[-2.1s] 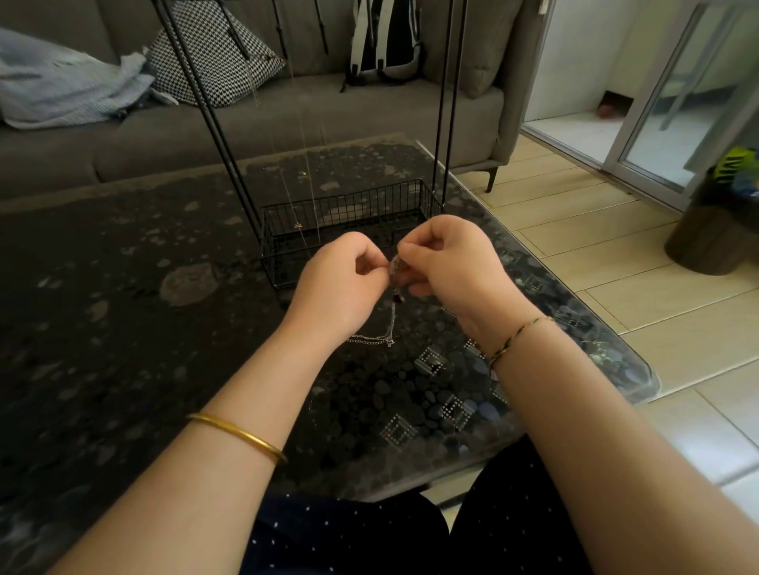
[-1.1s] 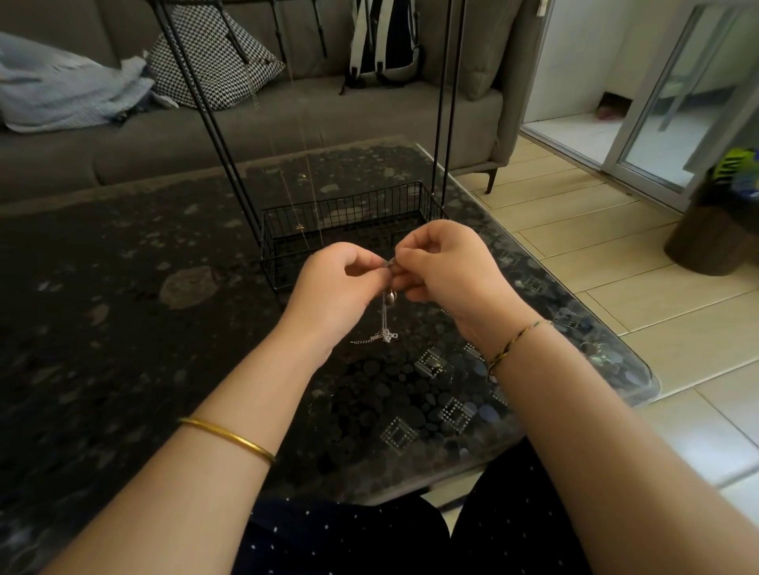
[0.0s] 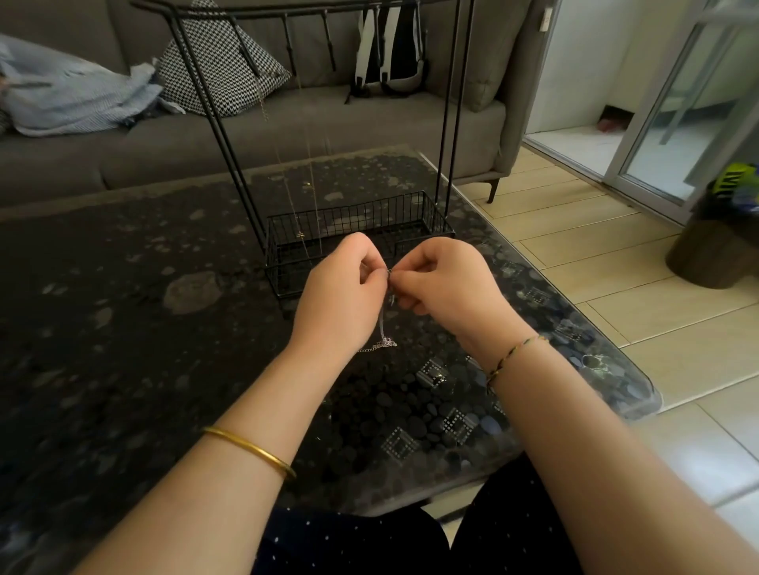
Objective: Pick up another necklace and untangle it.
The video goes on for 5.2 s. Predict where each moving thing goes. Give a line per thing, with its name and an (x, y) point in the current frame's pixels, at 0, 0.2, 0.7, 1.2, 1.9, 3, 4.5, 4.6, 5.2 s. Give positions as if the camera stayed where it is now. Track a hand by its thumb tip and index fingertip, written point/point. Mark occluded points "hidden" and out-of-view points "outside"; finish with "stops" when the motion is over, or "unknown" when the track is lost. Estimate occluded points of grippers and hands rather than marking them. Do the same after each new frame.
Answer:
silver chain necklace with pendant: (389, 301) (392, 304) (398, 300) (397, 304) (388, 294) (386, 286) (383, 287) (381, 290) (378, 296)
left hand: (380, 263)/(385, 267) (385, 272)/(393, 275) (381, 276)/(389, 264) (395, 276)/(392, 268) (379, 264)/(384, 263) (368, 262)/(393, 256) (375, 250)/(384, 252) (371, 254)/(383, 253) (371, 259)/(377, 259)
right hand: (394, 273)/(393, 277) (404, 275)/(393, 277) (401, 272)/(398, 278) (401, 264)/(394, 272) (399, 257)/(389, 258) (403, 263)/(395, 272) (404, 259)/(391, 257) (401, 261)/(386, 260) (384, 265)/(379, 265)

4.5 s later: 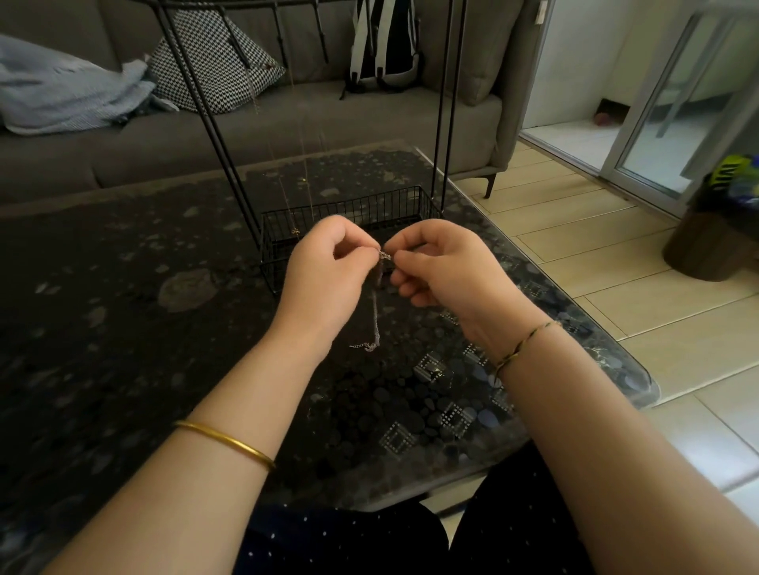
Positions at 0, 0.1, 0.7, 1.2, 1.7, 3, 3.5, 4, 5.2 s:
left hand: (370, 245)/(380, 246) (367, 248)/(379, 247) (366, 254)/(373, 254) (381, 258)/(399, 245) (378, 255)/(385, 257) (366, 234)/(368, 240) (342, 238)/(355, 240) (375, 256)/(390, 250) (371, 261)/(384, 260)
right hand: (400, 254)/(387, 251) (397, 256)/(382, 254) (380, 260)/(375, 260) (405, 240)/(401, 240) (404, 249)/(398, 244) (385, 249)/(379, 259) (387, 255)/(382, 249) (406, 258)/(396, 245) (407, 245)/(398, 248)

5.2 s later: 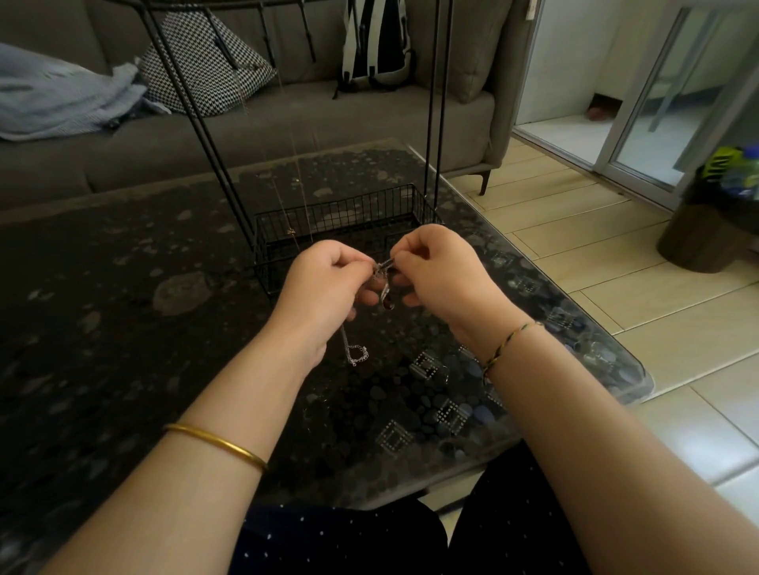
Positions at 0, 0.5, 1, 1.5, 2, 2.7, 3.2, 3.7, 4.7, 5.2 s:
silver chain necklace with pendant: (383, 288) (381, 272) (371, 282) (389, 283) (386, 280) (380, 285) (387, 282) (367, 284) (384, 273) (395, 277)
left hand: (364, 260)/(377, 259) (362, 265)/(368, 264) (350, 247)/(358, 243) (375, 262)/(386, 249) (361, 254)/(372, 252) (363, 266)/(371, 250) (353, 258)/(367, 250) (354, 253)/(365, 241) (398, 276)/(389, 267) (383, 279)/(394, 267)
right hand: (400, 243)/(390, 247) (409, 240)/(398, 238) (372, 254)/(367, 253) (399, 237)/(392, 246) (399, 241)/(386, 246) (397, 247)/(389, 250) (395, 261)/(386, 267) (390, 265)/(383, 269) (400, 248)/(394, 245) (420, 251)/(411, 240)

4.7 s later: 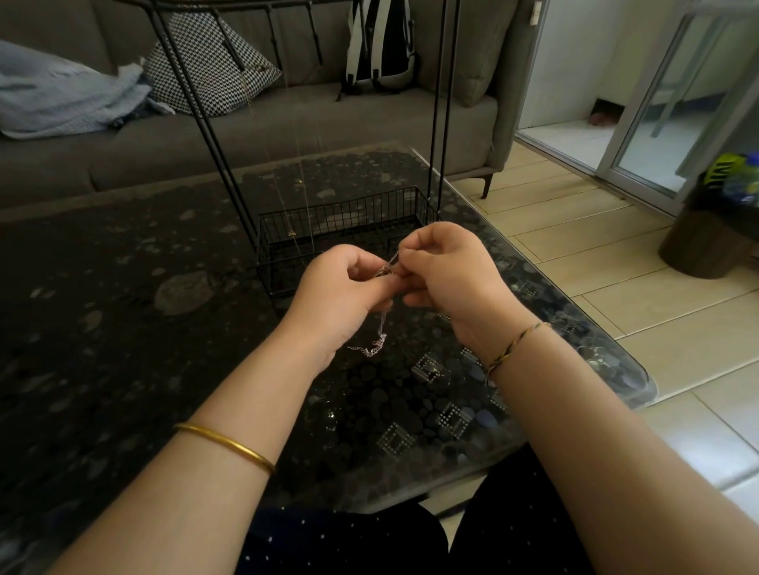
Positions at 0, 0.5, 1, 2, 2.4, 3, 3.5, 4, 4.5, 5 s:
silver chain necklace with pendant: (388, 275) (399, 279) (403, 329) (379, 270) (387, 275) (379, 271) (383, 279) (386, 279) (404, 284) (401, 286)
left hand: (402, 279)/(393, 269) (386, 281)/(398, 269) (381, 256)/(372, 261) (364, 257)/(365, 245) (366, 263)/(383, 256) (363, 255)/(374, 257) (375, 262)/(383, 264) (374, 256)/(384, 260) (388, 267)/(397, 267) (389, 268)/(393, 269)
right hand: (404, 250)/(398, 247) (425, 253)/(416, 242) (387, 270)/(385, 257) (381, 259)/(377, 269) (392, 246)/(384, 270) (379, 260)/(378, 258) (388, 261)/(387, 260) (389, 270)/(390, 277) (406, 255)/(399, 264) (410, 254)/(400, 265)

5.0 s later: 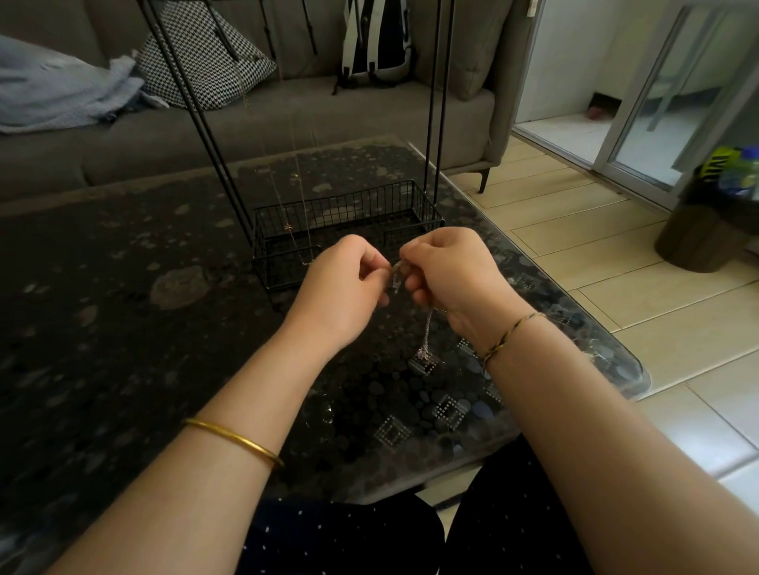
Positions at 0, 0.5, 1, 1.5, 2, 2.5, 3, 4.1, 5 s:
silver chain necklace with pendant: (397, 279) (375, 285) (378, 277) (389, 271) (388, 267) (374, 268) (392, 269) (383, 262) (377, 259)
left hand: (385, 261)/(389, 262) (367, 262)/(373, 262) (365, 263)/(372, 250) (373, 259)/(382, 252) (398, 273)/(384, 264) (363, 257)/(366, 249) (374, 271)/(376, 268) (377, 269)/(375, 250) (367, 252)/(367, 230)
right hand: (406, 247)/(396, 258) (374, 264)/(375, 269) (385, 251)/(382, 262) (390, 248)/(388, 260) (387, 238)/(382, 266) (378, 256)/(384, 275) (408, 228)/(404, 243) (386, 245)/(383, 253) (373, 256)/(370, 265)

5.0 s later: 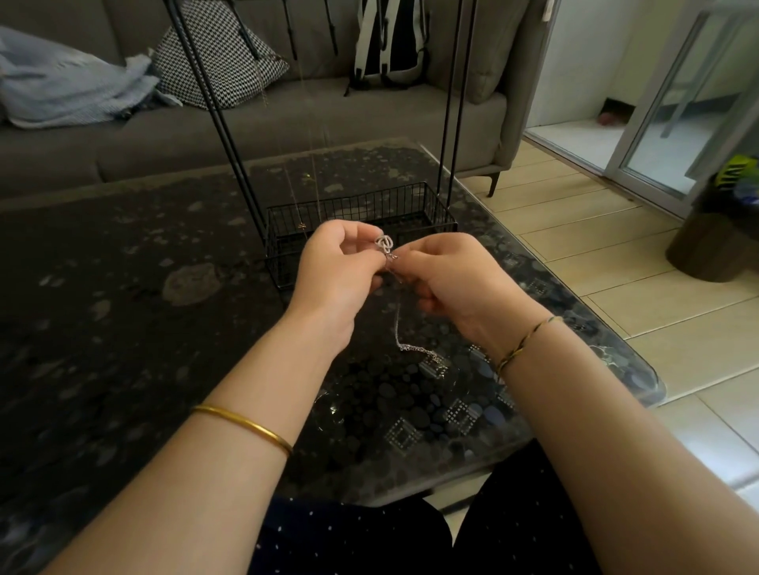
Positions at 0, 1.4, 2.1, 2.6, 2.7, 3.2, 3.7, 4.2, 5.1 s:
silver chain necklace with pendant: (391, 261) (415, 282) (415, 284) (397, 290) (394, 292) (385, 290) (395, 287) (388, 288) (385, 286)
left hand: (381, 253)/(382, 231) (414, 265)/(413, 254) (407, 261)/(409, 261) (382, 252)/(392, 259) (380, 253)/(390, 256) (372, 247)/(376, 257) (393, 251)/(402, 243) (376, 244)/(386, 244) (371, 245)/(377, 231)
right hand: (388, 258)/(384, 266) (408, 229)/(409, 225) (409, 229)/(413, 225) (393, 246)/(395, 246) (391, 245)/(391, 254) (389, 247)/(389, 251) (406, 238)/(397, 257) (402, 244)/(395, 257) (401, 268)/(384, 273)

